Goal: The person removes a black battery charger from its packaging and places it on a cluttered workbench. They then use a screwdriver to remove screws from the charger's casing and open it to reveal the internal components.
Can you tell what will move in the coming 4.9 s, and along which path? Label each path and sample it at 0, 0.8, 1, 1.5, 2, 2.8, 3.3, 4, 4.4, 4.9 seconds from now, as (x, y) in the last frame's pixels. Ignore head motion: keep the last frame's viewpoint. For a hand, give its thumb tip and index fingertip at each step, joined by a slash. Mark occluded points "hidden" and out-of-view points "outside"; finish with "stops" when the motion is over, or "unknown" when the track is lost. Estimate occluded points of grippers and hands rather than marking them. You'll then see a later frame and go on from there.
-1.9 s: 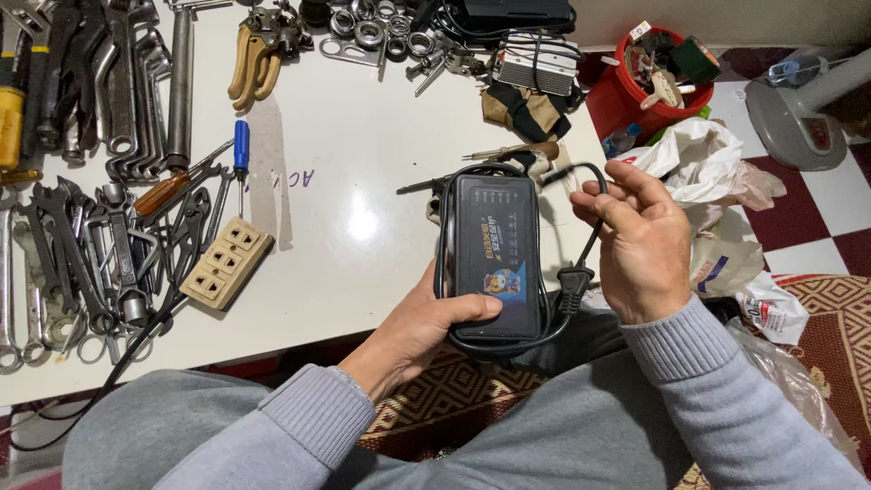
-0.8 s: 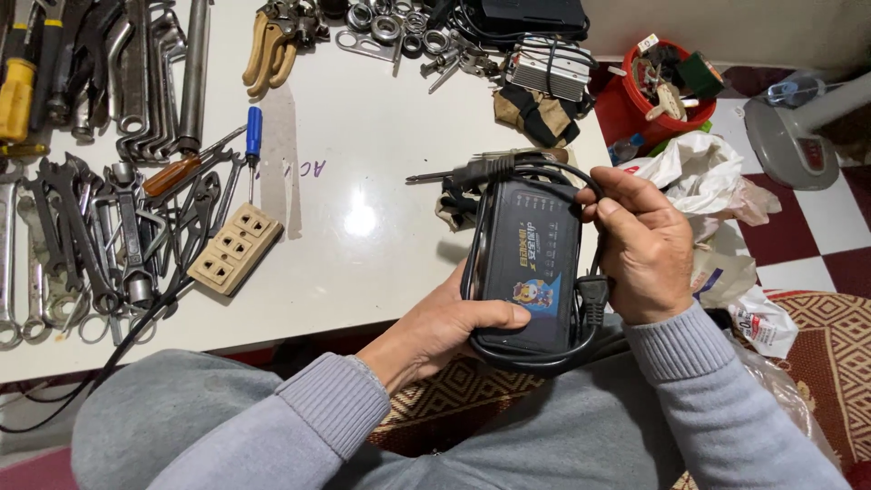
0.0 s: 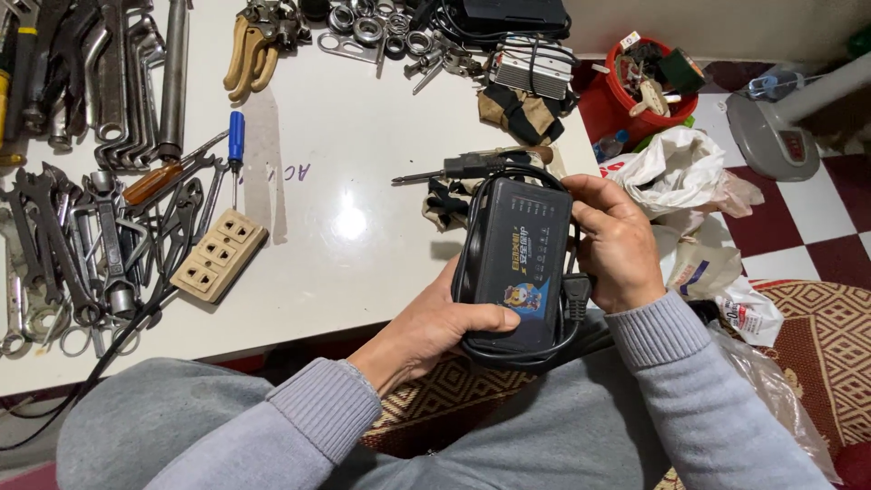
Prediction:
black charger with cartoon sticker and cord: (520, 264) (515, 230) (516, 229) (520, 229) (522, 219) (534, 217) (522, 223) (511, 235) (496, 221) (507, 227)
left hand: (529, 322)/(509, 267) (525, 281)/(497, 233) (526, 281)/(498, 233) (529, 278)/(496, 225) (534, 241)/(465, 205) (499, 229)/(478, 199) (553, 222)/(511, 207) (537, 227)/(483, 218) (528, 205)/(482, 211) (542, 212)/(504, 207)
right hand: (568, 209)/(564, 177) (590, 198)/(567, 180) (580, 189)/(561, 173) (561, 205)/(564, 168) (537, 199)/(558, 146) (563, 194)/(586, 134) (546, 210)/(569, 148) (549, 168)/(552, 135) (624, 136)/(613, 118) (573, 145)/(552, 138)

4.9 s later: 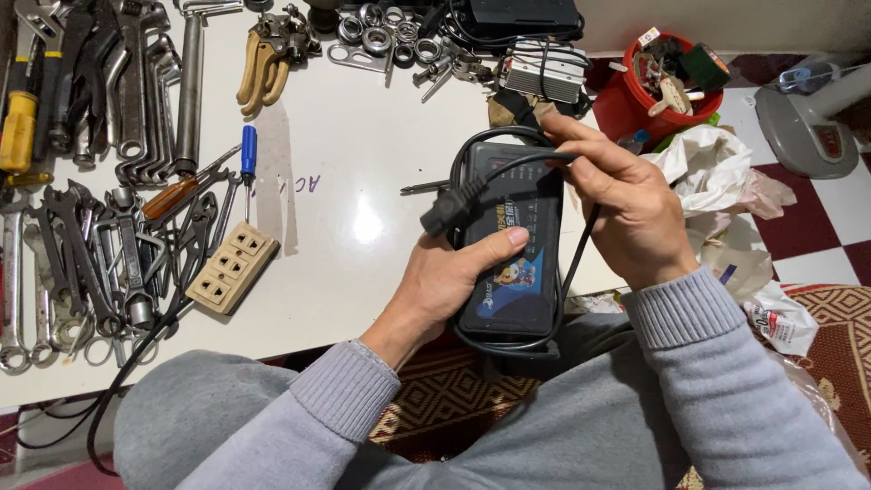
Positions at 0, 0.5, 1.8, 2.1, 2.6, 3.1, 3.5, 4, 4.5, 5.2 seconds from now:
black charger with cartoon sticker and cord: (512, 240) (510, 241) (463, 193) (456, 194) (459, 193) (487, 185) (479, 211) (467, 230) (475, 229) (470, 204)
left hand: (546, 226)/(510, 218) (543, 236)/(510, 231) (471, 188)/(448, 182) (480, 179)/(437, 190) (488, 179)/(445, 184) (442, 165)/(381, 164) (407, 139)/(378, 148) (382, 140)/(375, 161) (381, 158)/(377, 175) (426, 167)/(363, 166)
right hand: (579, 156)/(558, 148) (530, 178)/(512, 152) (537, 256)/(528, 232) (533, 257)/(516, 226) (496, 245)/(511, 195) (519, 218)/(517, 194) (508, 251)/(519, 203) (516, 267)/(521, 191) (522, 259)/(522, 196) (512, 240)/(528, 178)

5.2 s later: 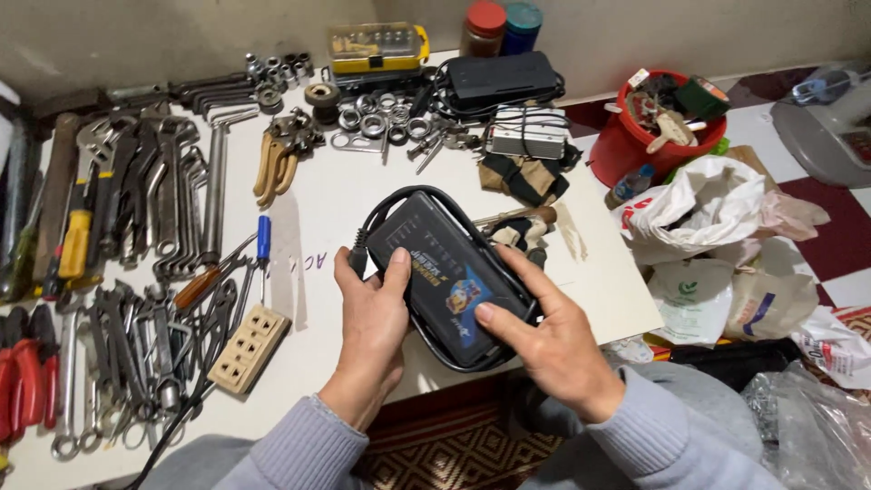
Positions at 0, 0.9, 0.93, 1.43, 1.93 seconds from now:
black charger with cartoon sticker and cord: (444, 278) (464, 216) (466, 214) (460, 128) (507, 29)
left hand: (396, 251)/(348, 249) (508, 177)/(418, 164) (509, 176)/(426, 163) (504, 102)/(439, 70) (560, 23)/outside
right hand: (483, 312)/(497, 248) (471, 284)/(510, 208) (470, 284)/(510, 207) (470, 263)/(520, 173) (457, 287)/(478, 211)

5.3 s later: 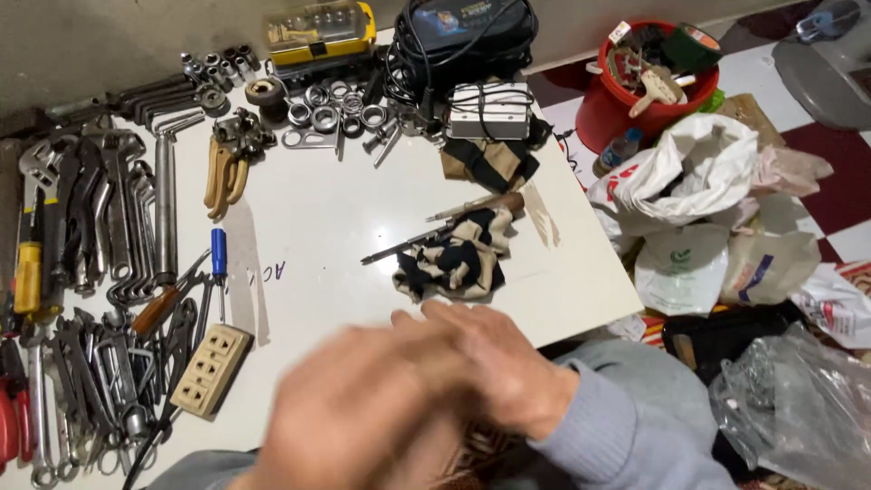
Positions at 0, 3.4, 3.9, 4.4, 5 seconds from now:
grey and blue charger box: hidden (585, 245) (596, 262) (614, 271) (670, 330)
right hand: (417, 365)/(401, 321) (587, 275)/(599, 258) (600, 292)/(612, 273) (596, 333)/(642, 295) (651, 407)/(730, 358)

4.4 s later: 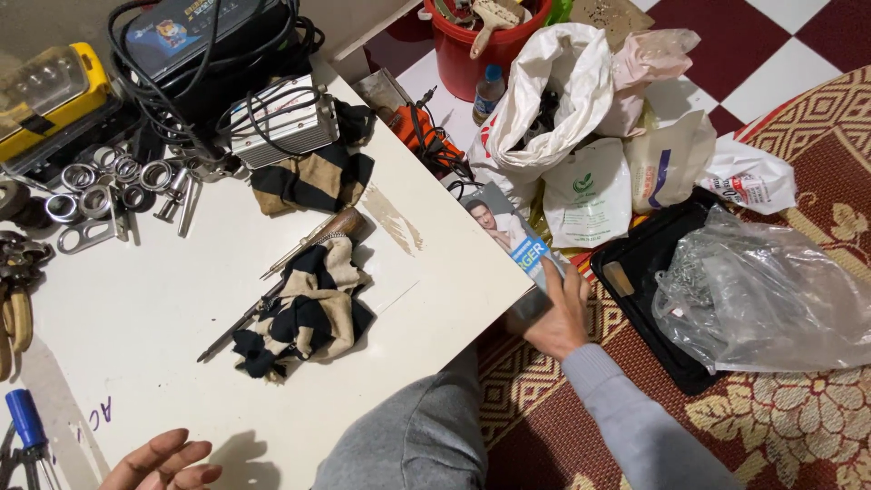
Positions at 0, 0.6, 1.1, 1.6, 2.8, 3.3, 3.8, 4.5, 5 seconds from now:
grey and blue charger box: (509, 242) (574, 296) (666, 322) (446, 391) (330, 394) (320, 424) (338, 396) (402, 351) (402, 355)
black textured 60V20Ah charger with cord: hidden (519, 220) (577, 193) (342, 304) (252, 351) (255, 372) (243, 397) (225, 446) (195, 488)
right hand: (512, 317)/(546, 257) (579, 387)/(640, 303) (686, 442)/(775, 329) (564, 457)/(560, 340) (435, 361)/(473, 298) (492, 325)/(507, 273) (505, 320)/(523, 247) (560, 273)/(572, 209) (576, 261)/(590, 201)

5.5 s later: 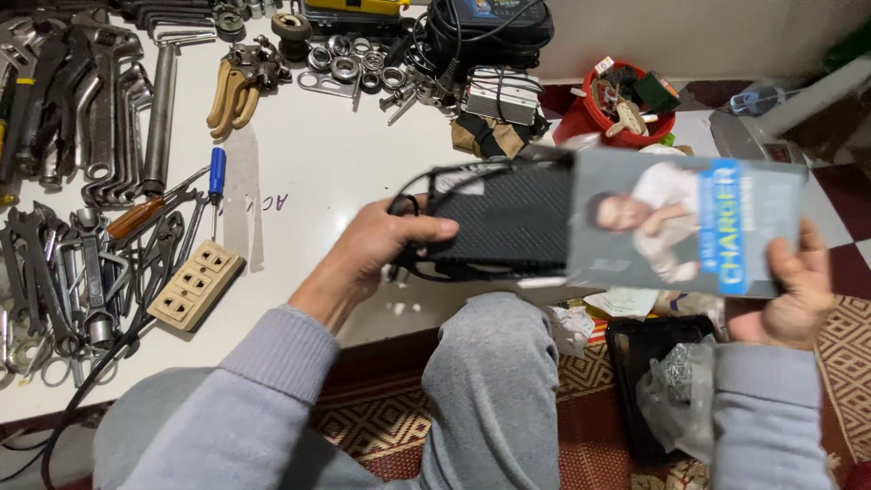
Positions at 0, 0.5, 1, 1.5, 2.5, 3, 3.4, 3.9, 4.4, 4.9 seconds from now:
grey and blue charger box: (683, 223) (788, 280) (612, 320) (571, 321) hidden hidden hidden hidden hidden hidden
black textured 60V20Ah charger with cord: (501, 218) (393, 145) (350, 185) (319, 206) (344, 183) (379, 172) (399, 142) (419, 133) (408, 139) (428, 129)
left hand: (451, 231)/(451, 211) (313, 186)/(298, 190) (280, 229)/(283, 214) (254, 248)/(262, 238) (298, 234)/(279, 240) (276, 211)/(288, 231) (248, 196)/(274, 212) (250, 212)/(249, 191) (215, 207)/(241, 202) (272, 228)/(233, 178)
right hand: (772, 245)/(795, 217) (810, 350)/(795, 324) (627, 359)/(628, 354) (663, 253)/(669, 251) (424, 154)/(423, 158) (433, 156)/(445, 155) (471, 134)/(472, 137) (493, 130)/(477, 129) (479, 140)/(467, 132) (499, 131)/(482, 122)

